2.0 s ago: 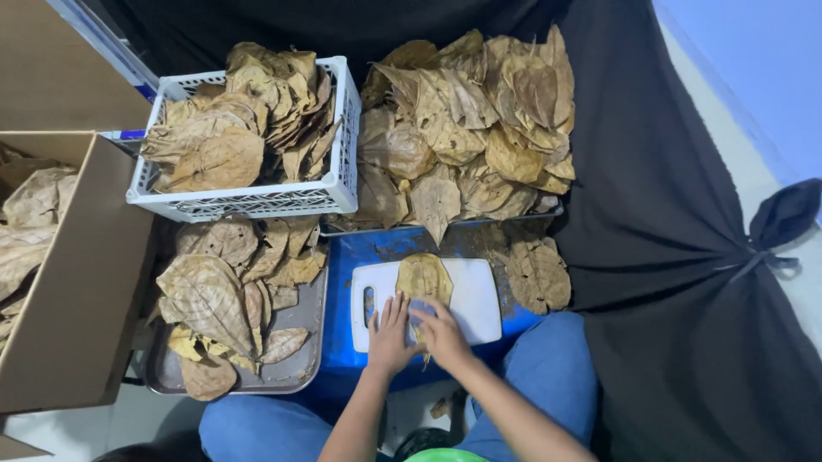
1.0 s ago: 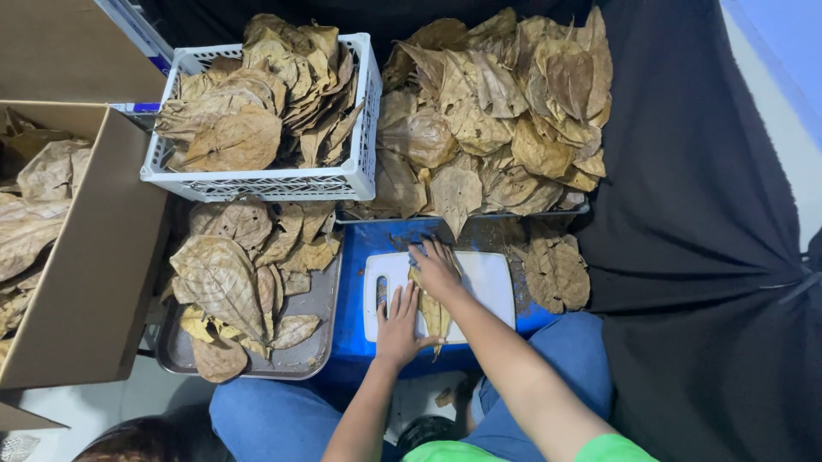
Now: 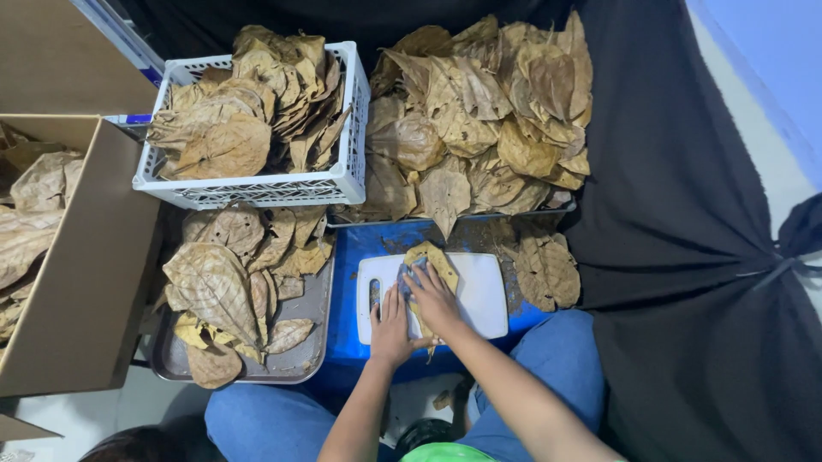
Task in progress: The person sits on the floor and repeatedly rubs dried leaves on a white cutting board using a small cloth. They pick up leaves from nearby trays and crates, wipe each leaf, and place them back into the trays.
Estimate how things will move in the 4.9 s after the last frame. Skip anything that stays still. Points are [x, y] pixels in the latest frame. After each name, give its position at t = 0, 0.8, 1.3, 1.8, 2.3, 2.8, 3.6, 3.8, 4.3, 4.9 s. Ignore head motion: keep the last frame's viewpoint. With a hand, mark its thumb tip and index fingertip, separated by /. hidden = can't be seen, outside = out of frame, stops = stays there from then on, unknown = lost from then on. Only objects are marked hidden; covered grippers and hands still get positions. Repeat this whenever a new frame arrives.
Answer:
small blue-grey cloth: [415, 275] [426, 325] [420, 302] [403, 262] [417, 320] [417, 297] [417, 293] [419, 317] [426, 264] [426, 265]
left hand: [440, 342]/[403, 292] [422, 343]/[406, 290] [432, 346]/[403, 289] [436, 352]/[405, 293] [428, 346]/[407, 289] [427, 342]/[399, 285] [430, 344]/[410, 288] [423, 342]/[410, 288] [434, 341]/[407, 284] [434, 343]/[410, 286]
right hand: [412, 294]/[404, 275] [429, 338]/[416, 324] [407, 345]/[407, 300] [407, 273]/[396, 257] [424, 336]/[410, 322] [410, 310]/[398, 290] [421, 303]/[407, 291] [420, 334]/[414, 316] [419, 279]/[417, 260] [430, 271]/[420, 252]

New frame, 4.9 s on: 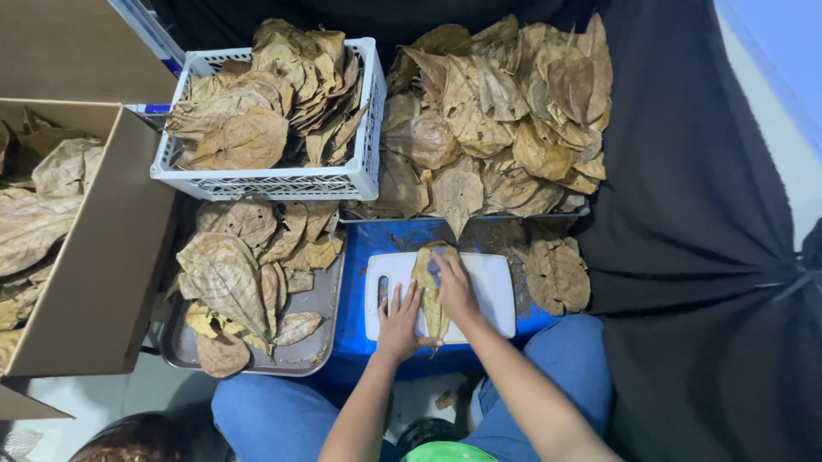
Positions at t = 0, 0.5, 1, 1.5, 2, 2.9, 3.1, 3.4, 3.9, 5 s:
yellow dried leaf with holes: [435, 282] [441, 276] [437, 288] [441, 278] [440, 281] [440, 284] [437, 284] [435, 282] [333, 277] [221, 301]
small blue-grey cloth: [438, 267] [438, 295] [437, 256] [446, 289] [451, 285] [485, 266] [489, 282] stops
left hand: [444, 347]/[422, 288] [444, 342]/[424, 285] [445, 345]/[423, 287] [447, 343]/[424, 286] [448, 348]/[424, 291] [428, 327]/[423, 288] [423, 320]/[417, 287] [426, 313]/[413, 288] [432, 323]/[417, 289] [432, 346]/[424, 303]
right hand: [442, 273]/[433, 255] [435, 312]/[431, 291] [432, 264]/[434, 247] [443, 301]/[432, 288] [445, 299]/[442, 278] [478, 278]/[482, 247] [466, 320]/[457, 293] [440, 338]/[422, 298] [353, 308]/[334, 294] [390, 203]/[378, 189]

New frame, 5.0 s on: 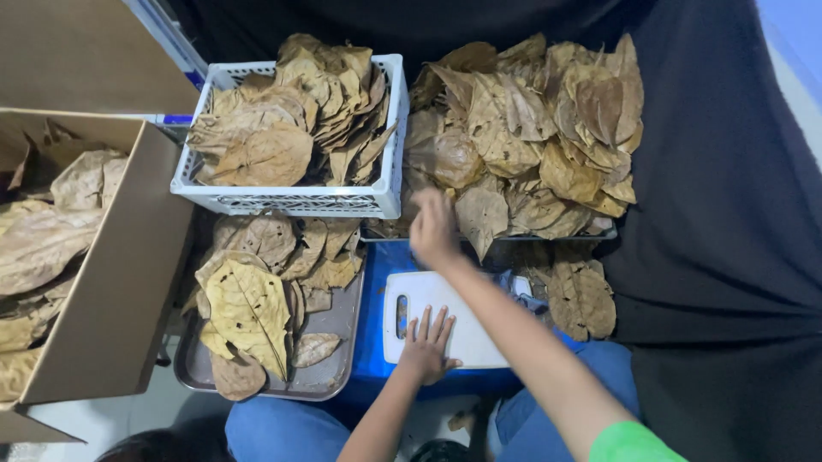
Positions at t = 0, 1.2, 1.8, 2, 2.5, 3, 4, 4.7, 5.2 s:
small blue-grey cloth: [521, 295] [521, 295] [521, 295] [516, 295] [509, 303] [514, 308] [506, 303] [503, 322] [500, 332]
glossy brown dried leaf: [453, 158] [465, 238] [474, 316] [471, 320] stops
right hand: [424, 214]/[413, 200] [455, 282]/[438, 257] [492, 357]/[457, 327] [517, 328]/[498, 286] [511, 330]/[519, 285] [520, 337]/[536, 294] [500, 315]/[495, 289] [500, 332]/[500, 328] [496, 334]/[493, 327]

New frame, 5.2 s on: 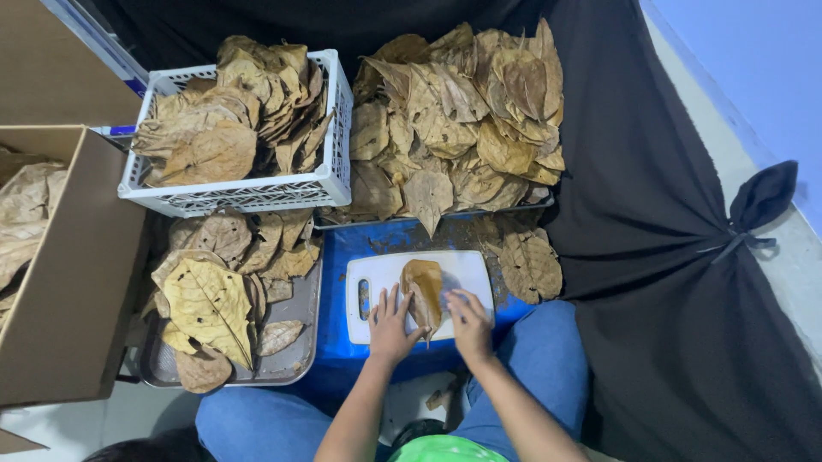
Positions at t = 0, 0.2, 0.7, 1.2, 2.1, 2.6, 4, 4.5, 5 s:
small blue-grey cloth: [452, 300] [438, 316] [427, 316] [431, 283] [419, 317] [417, 281] [420, 282] [406, 261] [425, 314]
right hand: [450, 303]/[447, 297] [438, 316]/[427, 314] [426, 328]/[418, 317] [436, 300]/[427, 280] [415, 329]/[409, 313] [419, 298]/[407, 276] [417, 302]/[404, 281] [403, 273]/[399, 259] [421, 325]/[414, 309]

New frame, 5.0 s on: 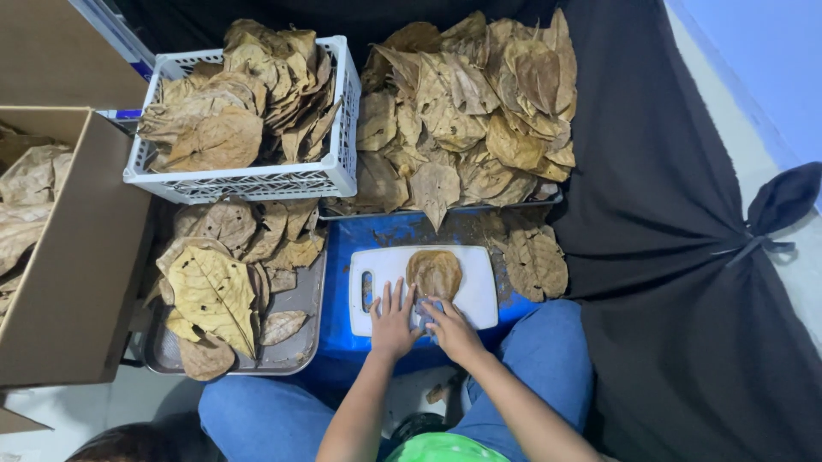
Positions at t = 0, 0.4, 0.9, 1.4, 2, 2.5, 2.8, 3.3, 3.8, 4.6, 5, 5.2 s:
small blue-grey cloth: [432, 312] [423, 279] [415, 258] [438, 306] [431, 255] [443, 288] [444, 305] [448, 259] [448, 285] [450, 255] [448, 268] [435, 311]
left hand: [423, 326]/[416, 284] [439, 325]/[406, 284] [438, 324]/[413, 285] [435, 323]/[416, 284] [439, 323]/[417, 282] [436, 324]/[421, 286] [435, 326]/[422, 286] [441, 323]/[422, 282] [439, 323]/[423, 284] [440, 322]/[423, 285] [440, 320]/[423, 286] [430, 321]/[423, 286]
right hand: [427, 323]/[421, 306] [417, 294]/[414, 270] [409, 272]/[408, 252] [431, 317]/[432, 295] [423, 265]/[426, 241] [436, 297]/[434, 280] [437, 318]/[437, 296] [437, 269]/[441, 244] [442, 297]/[437, 277] [440, 266]/[443, 241] [445, 279]/[441, 261] [430, 321]/[425, 303]

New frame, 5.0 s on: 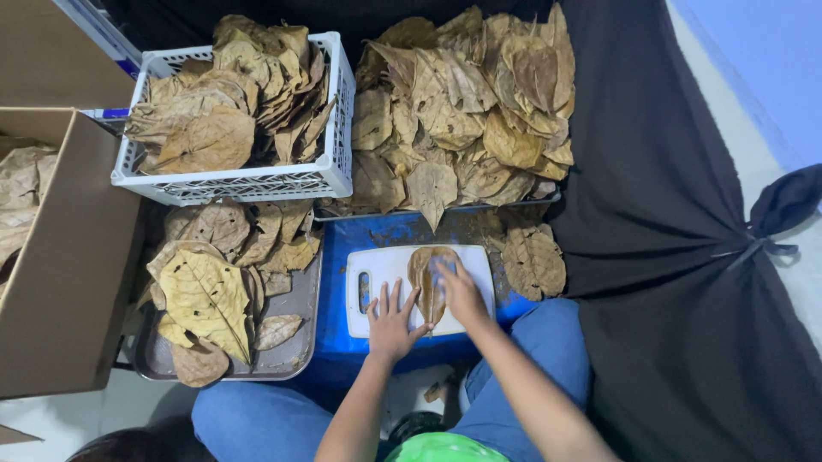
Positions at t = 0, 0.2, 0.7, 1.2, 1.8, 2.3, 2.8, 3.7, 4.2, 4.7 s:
small blue-grey cloth: [443, 269] [430, 313] [424, 273] [425, 263] [430, 295] [421, 258] [432, 306] [439, 249] [440, 315] [450, 268]
right hand: [441, 281]/[436, 263] [426, 324]/[420, 305] [418, 286]/[416, 262] [421, 274]/[416, 257] [424, 307]/[423, 282] [413, 270]/[414, 246] [426, 317]/[423, 298] [430, 258]/[435, 239] [430, 326]/[431, 304] [435, 277]/[444, 251]

